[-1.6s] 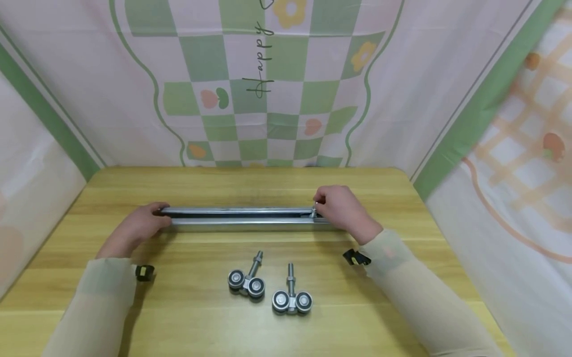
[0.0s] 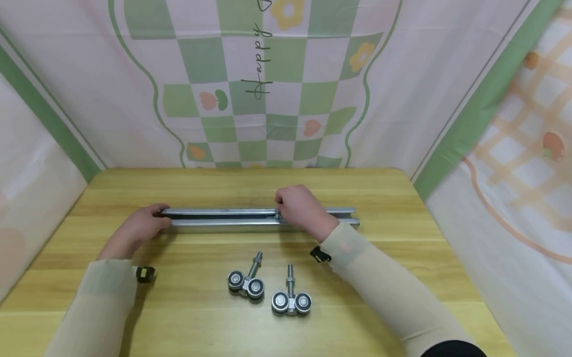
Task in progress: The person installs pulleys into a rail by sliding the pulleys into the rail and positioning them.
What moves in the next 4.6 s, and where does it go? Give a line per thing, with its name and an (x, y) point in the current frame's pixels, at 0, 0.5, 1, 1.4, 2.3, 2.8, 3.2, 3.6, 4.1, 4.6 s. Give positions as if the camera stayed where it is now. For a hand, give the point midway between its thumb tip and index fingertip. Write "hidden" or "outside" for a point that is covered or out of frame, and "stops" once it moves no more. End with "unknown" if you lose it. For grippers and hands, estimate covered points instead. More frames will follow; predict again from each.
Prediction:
metal pulley with threaded bolt: (278, 211) (266, 211) (252, 211) (237, 212) (226, 213) (215, 212) (203, 212) (196, 212) hidden hidden
right hand: (288, 205) (277, 205) (263, 206) (250, 208) (241, 208) (229, 209) (217, 212) (210, 213) (202, 215) (197, 214)

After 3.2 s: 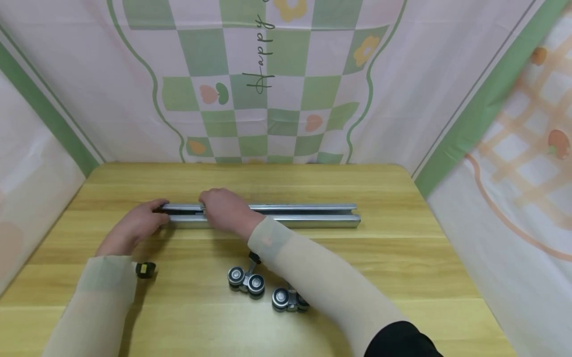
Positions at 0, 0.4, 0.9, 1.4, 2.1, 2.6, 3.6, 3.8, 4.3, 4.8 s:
metal pulley with threaded bolt: (203, 208) (196, 208) hidden hidden (174, 209) stops
right hand: (218, 208) (210, 209) (203, 211) (197, 210) (192, 211) (189, 210) (210, 203) (224, 201) (282, 197) (340, 200)

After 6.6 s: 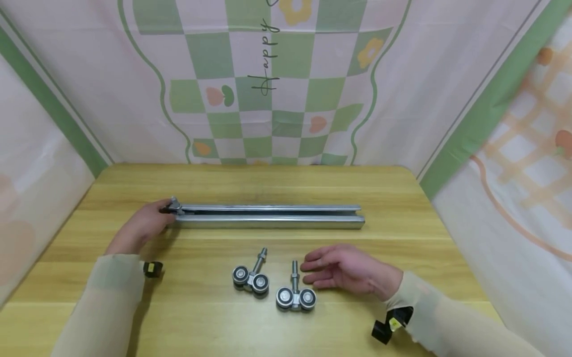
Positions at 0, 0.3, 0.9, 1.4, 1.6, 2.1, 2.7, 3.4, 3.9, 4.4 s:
right hand: (323, 260) (319, 260) (315, 261) (312, 261) (310, 263) (305, 267) (303, 267) (304, 270) (309, 265) (314, 261)

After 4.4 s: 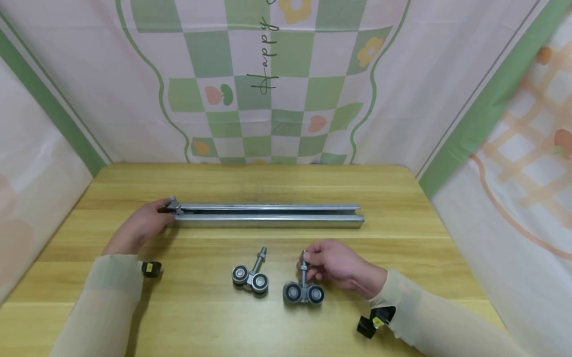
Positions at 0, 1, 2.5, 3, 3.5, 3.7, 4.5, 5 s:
metal pulley with threaded bolt: (303, 288) (303, 266) (307, 264) (320, 258) (337, 248) (342, 245) (356, 237) (370, 231)
right hand: (313, 260) (318, 255) (325, 253) (339, 244) (356, 236) (361, 233) (378, 226) (391, 221)

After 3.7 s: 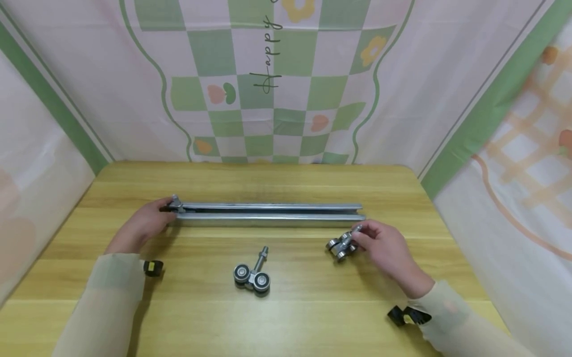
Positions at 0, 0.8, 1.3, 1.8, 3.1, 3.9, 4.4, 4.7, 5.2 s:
metal pulley with threaded bolt: (344, 245) (358, 237) (373, 231) (387, 226) (391, 215) (383, 214) (374, 214) stops
right hand: (364, 233) (380, 226) (393, 220) (406, 216) (409, 205) (402, 205) (393, 205) (391, 205) (388, 204)

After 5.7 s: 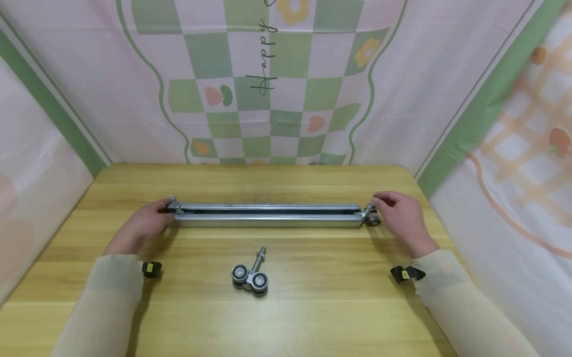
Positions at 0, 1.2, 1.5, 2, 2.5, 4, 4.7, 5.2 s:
metal pulley with threaded bolt: (366, 213) (353, 209) (347, 209) (343, 209) (332, 209) (302, 209) (292, 208) (283, 208)
right hand: (386, 197) (368, 200) (362, 201) (357, 201) (346, 202) (313, 203) (303, 203) (294, 203)

